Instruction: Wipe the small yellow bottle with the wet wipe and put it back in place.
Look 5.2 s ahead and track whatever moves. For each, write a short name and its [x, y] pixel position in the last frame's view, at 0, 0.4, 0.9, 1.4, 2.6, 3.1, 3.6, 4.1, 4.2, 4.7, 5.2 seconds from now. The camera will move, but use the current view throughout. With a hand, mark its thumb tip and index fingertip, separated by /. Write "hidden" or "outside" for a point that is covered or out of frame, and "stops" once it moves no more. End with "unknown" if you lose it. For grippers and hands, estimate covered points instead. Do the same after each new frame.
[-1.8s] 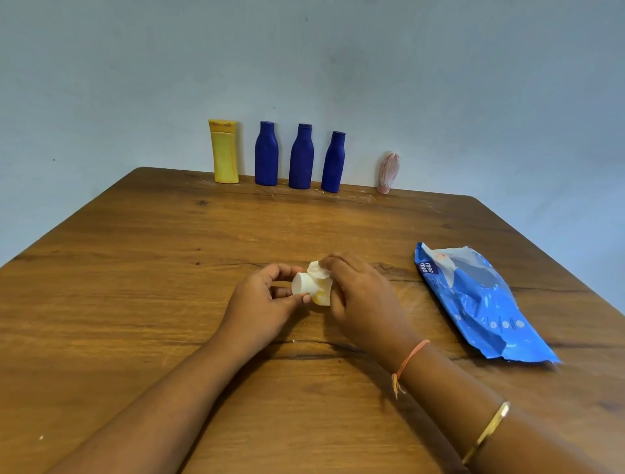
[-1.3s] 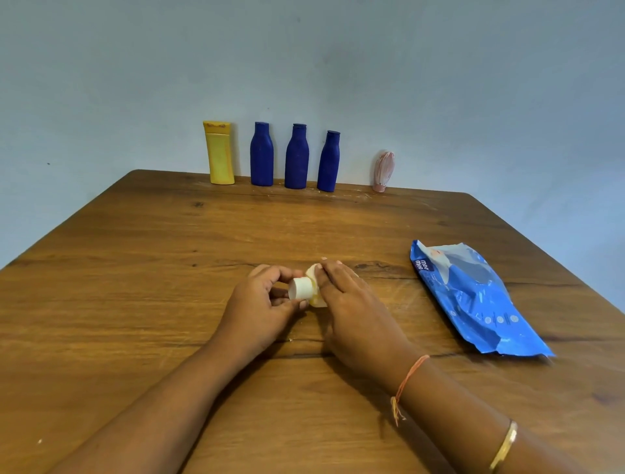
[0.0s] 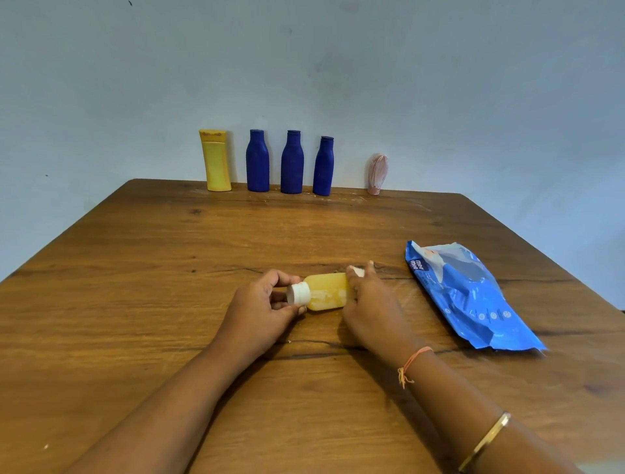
white wet wipe: [357, 273] [300, 275] [330, 269] [350, 275] [324, 282] [314, 287] [337, 282] [347, 285] [356, 281] [352, 273] [320, 267]
left hand: [305, 307]/[305, 279] [304, 305]/[305, 285] [305, 309]/[305, 285] [307, 305]/[304, 281] [307, 302]/[302, 281] [299, 292]/[300, 284] [306, 300]/[302, 283] [306, 298]/[302, 276] [301, 290]/[302, 271] [292, 273]/[294, 286] [306, 301]/[307, 277]
right hand: [348, 297]/[345, 257] [301, 312]/[289, 260] [329, 293]/[323, 254] [357, 298]/[344, 260] [332, 318]/[320, 271] [307, 324]/[295, 275] [327, 308]/[321, 271] [354, 290]/[341, 270] [365, 284]/[345, 271] [360, 282]/[345, 264] [326, 264]/[314, 251]

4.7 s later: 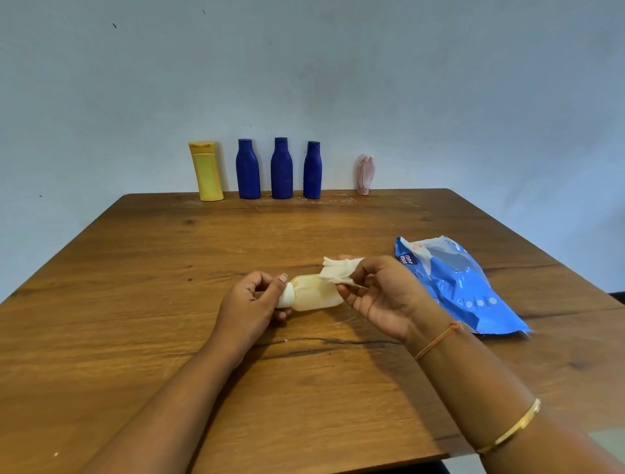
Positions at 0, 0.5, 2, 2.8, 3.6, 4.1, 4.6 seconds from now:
small yellow bottle with white cap: [311, 292] [306, 293] [331, 277] [304, 290] [314, 289] [306, 290] [326, 284]
white wet wipe: [341, 271] [310, 266] hidden hidden hidden hidden hidden
left hand: [284, 275]/[287, 287] [299, 300]/[299, 277] [297, 301]/[298, 283] [300, 308]/[297, 282] [299, 303]/[297, 283] stops
right hand: [349, 279]/[334, 262] [317, 263]/[304, 252] [290, 295]/[281, 256] [307, 294]/[295, 252] [342, 285]/[331, 256] [302, 299]/[291, 262] [301, 300]/[289, 261]

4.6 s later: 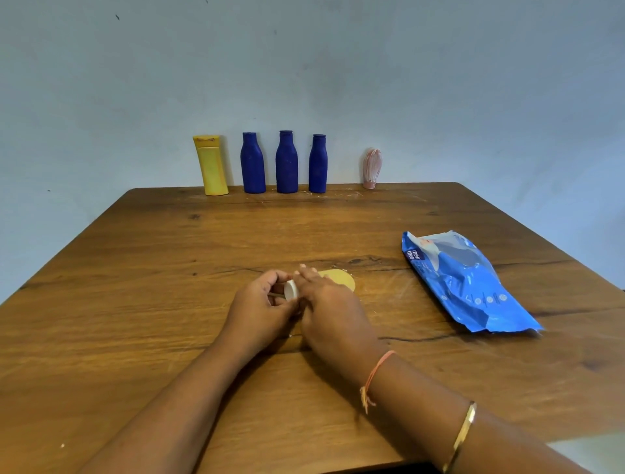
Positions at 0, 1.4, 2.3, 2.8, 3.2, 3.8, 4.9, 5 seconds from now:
white wet wipe: hidden hidden [353, 287] [351, 285] [350, 284] [351, 264] [343, 260] [342, 262]
left hand: [302, 298]/[305, 281] [308, 301]/[302, 279] [311, 305]/[303, 283] [299, 298]/[300, 287] [310, 286]/[302, 285] [295, 275]/[294, 268] [300, 284]/[295, 274] [299, 284]/[294, 274]
right hand: [305, 295]/[294, 256] [351, 289]/[343, 256] [354, 288]/[342, 257] [300, 300]/[279, 264] [354, 283]/[341, 256] [357, 259]/[339, 241] [351, 276]/[340, 241] [350, 276]/[343, 242]

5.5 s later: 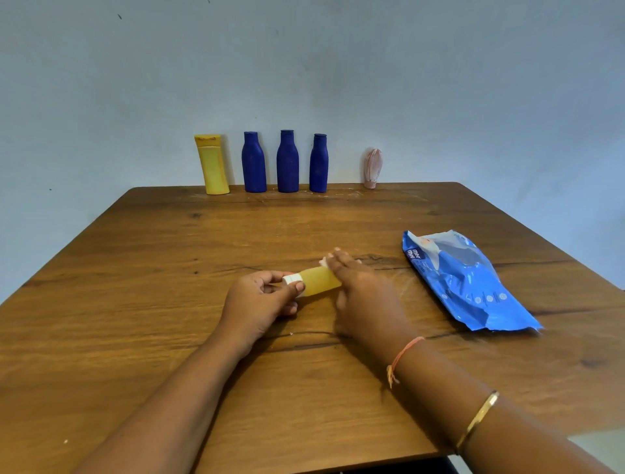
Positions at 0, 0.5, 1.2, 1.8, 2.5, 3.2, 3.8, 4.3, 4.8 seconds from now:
small yellow bottle with white cap: [317, 280] [301, 279] [293, 282] [295, 268] [290, 266] [288, 265] [265, 261] [261, 255] [256, 274]
white wet wipe: [324, 262] [303, 267] [301, 253] [317, 251] [309, 250] [292, 235] [297, 270] [276, 278] [277, 286]
left hand: [302, 284]/[299, 274] [303, 288]/[299, 278] [311, 292]/[306, 258] [316, 282]/[311, 257] [298, 264]/[309, 258] [288, 257]/[307, 246] [272, 252]/[274, 242] [271, 254]/[268, 241] [271, 256]/[258, 243]
right hand: [336, 281]/[323, 241] [310, 290]/[296, 251] [311, 285]/[294, 250] [321, 266]/[303, 245] [316, 254]/[306, 236] [306, 252]/[295, 221] [307, 282]/[297, 249] [288, 299]/[276, 255] [286, 304]/[274, 257]

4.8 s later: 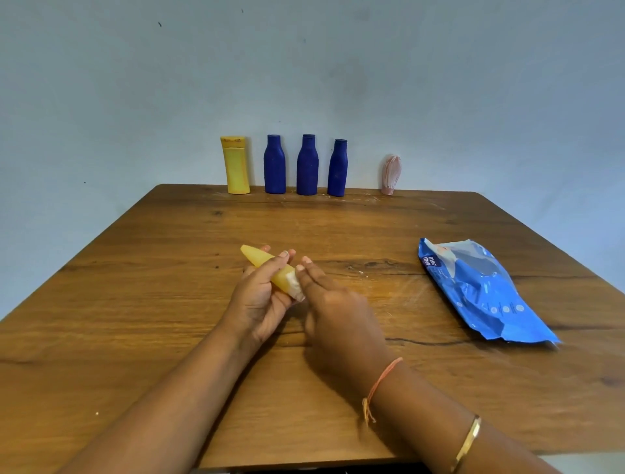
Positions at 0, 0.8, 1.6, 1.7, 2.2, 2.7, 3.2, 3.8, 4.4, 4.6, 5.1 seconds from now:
small yellow bottle with white cap: [274, 271] [280, 264] [267, 260] [267, 264] [276, 265] [283, 263] [316, 273] [307, 270] [307, 267] [307, 274] [310, 266]
white wet wipe: [295, 283] [286, 291] [279, 295] [283, 288] [273, 302] [319, 293] [347, 245] [322, 251] [328, 241] [314, 254] [335, 244]
left hand: [290, 254]/[277, 242] [286, 258]/[274, 245] [294, 259]/[261, 250] [290, 255]/[260, 251] [277, 252]/[286, 249] [279, 255]/[286, 248] [339, 283]/[330, 256] [318, 281]/[317, 248] [322, 280]/[316, 246] stops
right hand: [303, 301]/[293, 256] [294, 310]/[283, 263] [292, 333]/[281, 284] [293, 307]/[281, 261] [283, 311]/[266, 271] [324, 294]/[306, 291] [353, 255]/[339, 235] [325, 266]/[319, 221] [339, 258]/[329, 224] [324, 271]/[314, 232] [348, 250]/[334, 228]

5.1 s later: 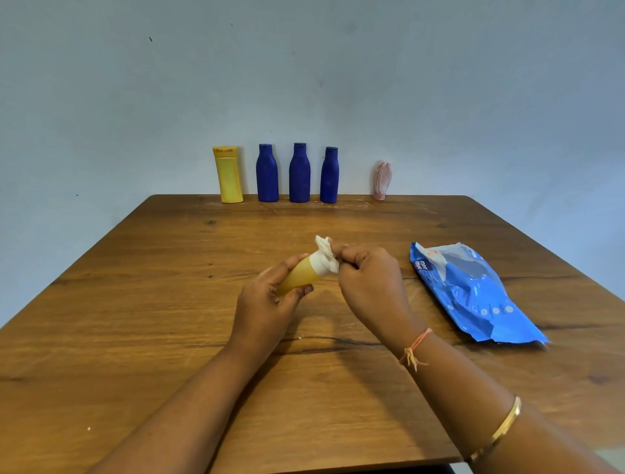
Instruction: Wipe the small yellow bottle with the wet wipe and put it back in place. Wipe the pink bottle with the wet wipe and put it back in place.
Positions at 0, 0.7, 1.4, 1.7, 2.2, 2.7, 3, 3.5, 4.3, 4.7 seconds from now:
small yellow bottle with white cap: [302, 274] [307, 277] [300, 266] [318, 260] [363, 216] [370, 180] [369, 183] [361, 179] [366, 171] [366, 171]
white wet wipe: [326, 251] [325, 244] [369, 277] [378, 279] [369, 257] [397, 211] [393, 216] [388, 222] hidden hidden
left hand: [311, 287]/[308, 250] [315, 291]/[315, 254] [304, 285]/[294, 250] [314, 268]/[285, 231] [363, 236]/[350, 214] [367, 194]/[352, 178] [366, 193]/[354, 182] [358, 188]/[348, 181] [387, 175]/[384, 156] [386, 188]/[382, 163]
right hand: [339, 256]/[325, 235] [335, 251]/[318, 238] [370, 273]/[363, 270] [374, 260]/[371, 264] [358, 236]/[361, 227] [392, 197]/[386, 197] [391, 204]/[386, 204] [381, 208]/[378, 210] [400, 213]/[397, 217] [402, 213]/[400, 216]

